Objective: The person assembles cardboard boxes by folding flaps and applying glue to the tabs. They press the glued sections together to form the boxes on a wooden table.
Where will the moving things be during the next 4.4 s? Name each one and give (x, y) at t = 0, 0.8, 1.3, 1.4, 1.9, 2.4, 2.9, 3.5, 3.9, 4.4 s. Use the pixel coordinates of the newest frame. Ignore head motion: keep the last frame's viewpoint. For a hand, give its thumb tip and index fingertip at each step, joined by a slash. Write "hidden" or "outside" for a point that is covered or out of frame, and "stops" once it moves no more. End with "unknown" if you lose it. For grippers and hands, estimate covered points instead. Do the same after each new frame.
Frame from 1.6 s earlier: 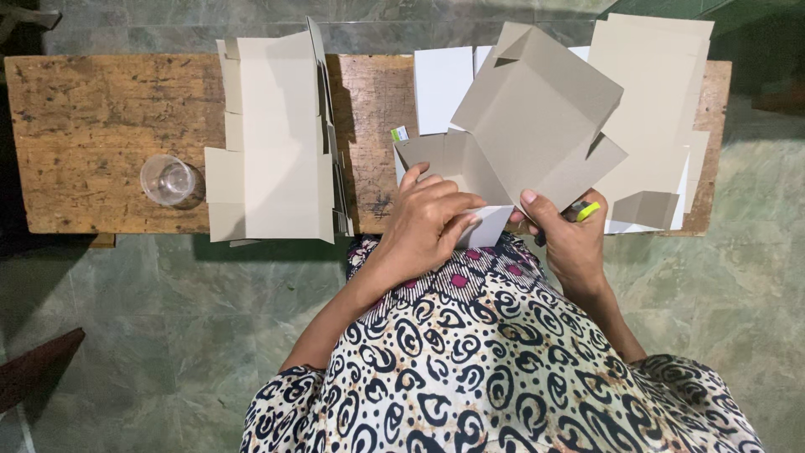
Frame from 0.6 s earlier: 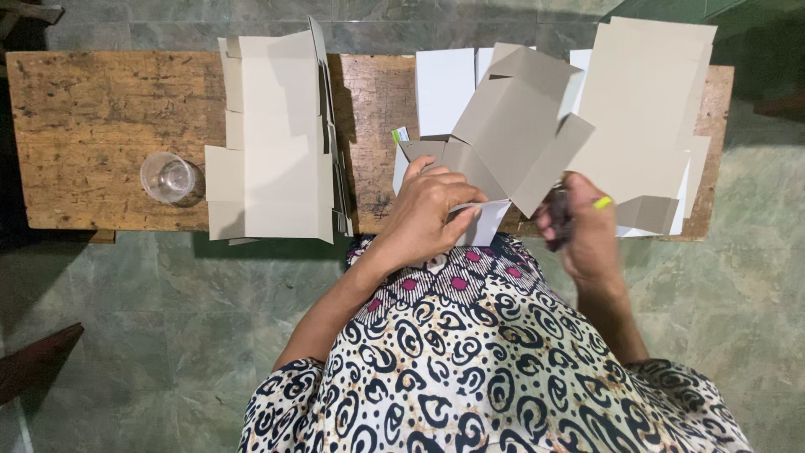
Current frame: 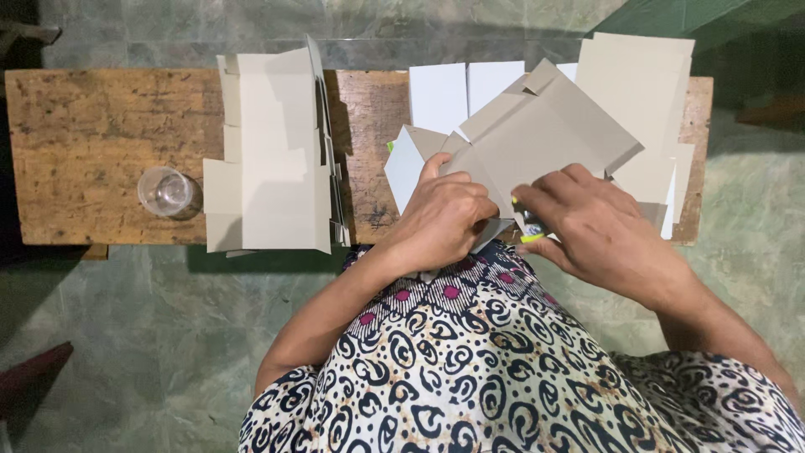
small black and lime green stapler: (531, 220) (539, 216) (538, 230) (538, 227) (538, 195) (535, 190) (539, 214) (529, 224) (524, 220) (521, 220)
left hand: (478, 222)/(490, 223) (476, 213)/(493, 217) (476, 213)/(492, 219) (477, 212)/(493, 216) (480, 213)/(492, 217) (484, 213)/(497, 213) (478, 205)/(495, 206) (479, 205)/(501, 209) (480, 208)/(491, 212) (489, 215)/(496, 206)
right hand: (516, 245)/(520, 182) (524, 248)/(523, 200) (528, 268)/(524, 205) (520, 270)/(522, 206) (525, 219)/(529, 177) (520, 209)/(533, 175) (526, 252)/(524, 200) (512, 257)/(519, 210) (509, 252)/(521, 213) (506, 245)/(523, 218)

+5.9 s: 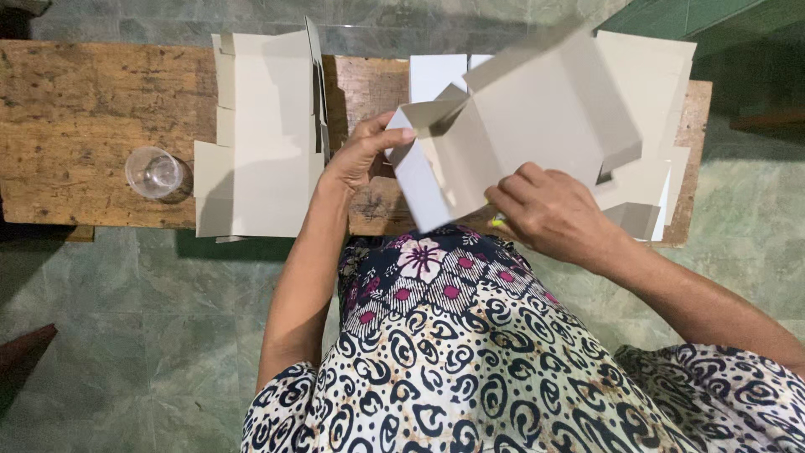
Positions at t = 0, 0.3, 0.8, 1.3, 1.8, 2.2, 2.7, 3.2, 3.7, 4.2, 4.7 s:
partly folded white and grey cardboard box: (503, 132) (511, 119) (503, 104) (515, 99) (518, 102) (513, 117) (490, 106) (489, 93) (500, 111) (493, 118) (471, 162)
small black and lime green stapler: (503, 220) (503, 203) (585, 138) (601, 122) (604, 114) (576, 133) (541, 115) (520, 128) (541, 80) (482, 141) (493, 178)
left hand: (408, 133)/(416, 119) (405, 149)/(409, 116) (377, 152)/(388, 118) (398, 173)/(398, 105) (418, 188)/(405, 106) (433, 194)/(416, 115) (449, 209)/(412, 127) (464, 175)/(386, 91) (434, 218)/(432, 126) (461, 210)/(415, 129) (470, 228)/(431, 162)
right hand: (496, 231)/(496, 198) (497, 221)/(495, 186) (552, 155)/(579, 125) (586, 125)/(594, 116) (596, 117)/(596, 110) (522, 115)/(534, 132) (493, 97)/(513, 91) (462, 111)/(484, 106) (487, 86)/(501, 78) (453, 149)/(455, 143) (452, 181)/(455, 174)

